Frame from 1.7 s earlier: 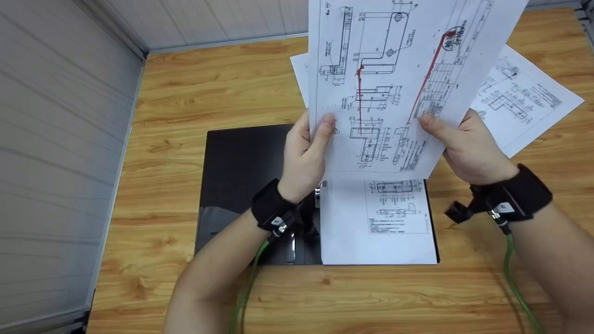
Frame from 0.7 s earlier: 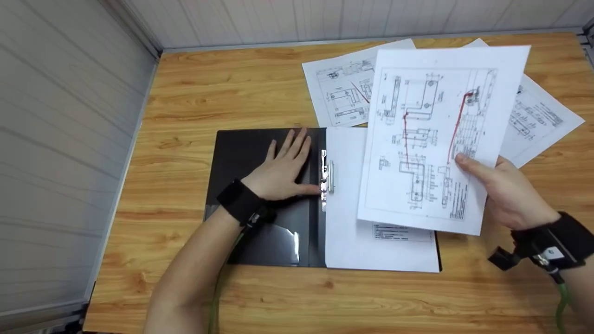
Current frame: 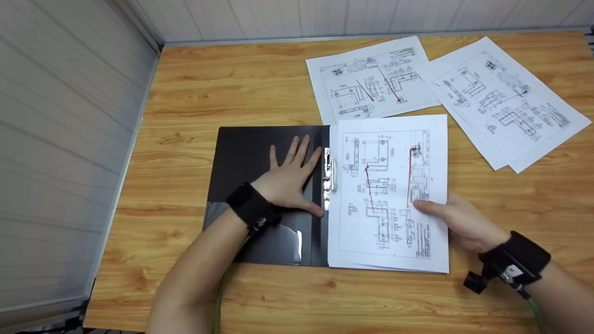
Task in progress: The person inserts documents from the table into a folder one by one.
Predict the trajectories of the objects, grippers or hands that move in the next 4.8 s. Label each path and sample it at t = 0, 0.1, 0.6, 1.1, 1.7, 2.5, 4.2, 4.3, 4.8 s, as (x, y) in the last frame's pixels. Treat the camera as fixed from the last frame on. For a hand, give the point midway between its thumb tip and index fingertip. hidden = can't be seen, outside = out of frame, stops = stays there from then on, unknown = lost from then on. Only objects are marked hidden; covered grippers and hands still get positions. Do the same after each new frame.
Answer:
drawing sheet without red lines: (501, 100) (501, 100) (501, 100) (501, 100) (501, 100) (501, 100) (495, 105) (496, 106) (498, 81)
right hand: (408, 196) (407, 196) (402, 195) (400, 195) (428, 184) (441, 176) (542, 108) (542, 108) unknown

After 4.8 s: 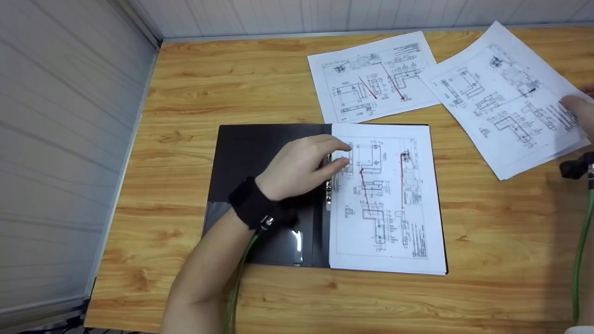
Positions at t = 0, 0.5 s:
drawing sheet without red lines: (505, 80) (508, 45)
left hand: (347, 154) (350, 113)

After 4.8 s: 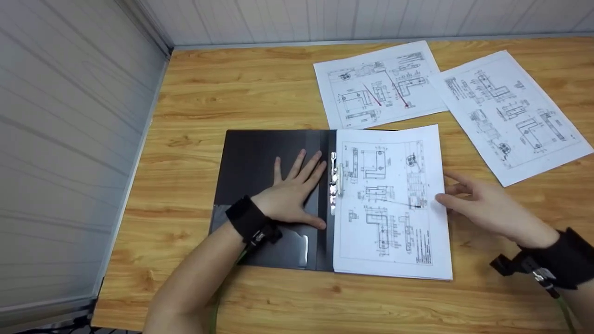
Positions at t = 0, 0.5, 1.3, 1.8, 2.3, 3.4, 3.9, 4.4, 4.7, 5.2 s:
drawing sheet with small red marks: (513, 115) (513, 115) (510, 116) (509, 118) (511, 114) hidden hidden (520, 113) (453, 161) (395, 195)
right hand: (436, 182) (439, 188) (536, 98) (528, 102) (541, 94) unknown

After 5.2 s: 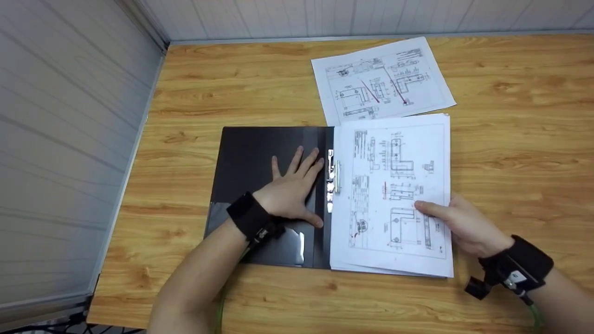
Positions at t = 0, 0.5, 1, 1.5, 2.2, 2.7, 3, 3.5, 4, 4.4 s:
right hand: (410, 191) (405, 192) (407, 196) (438, 187) (458, 97) (436, 80) stops

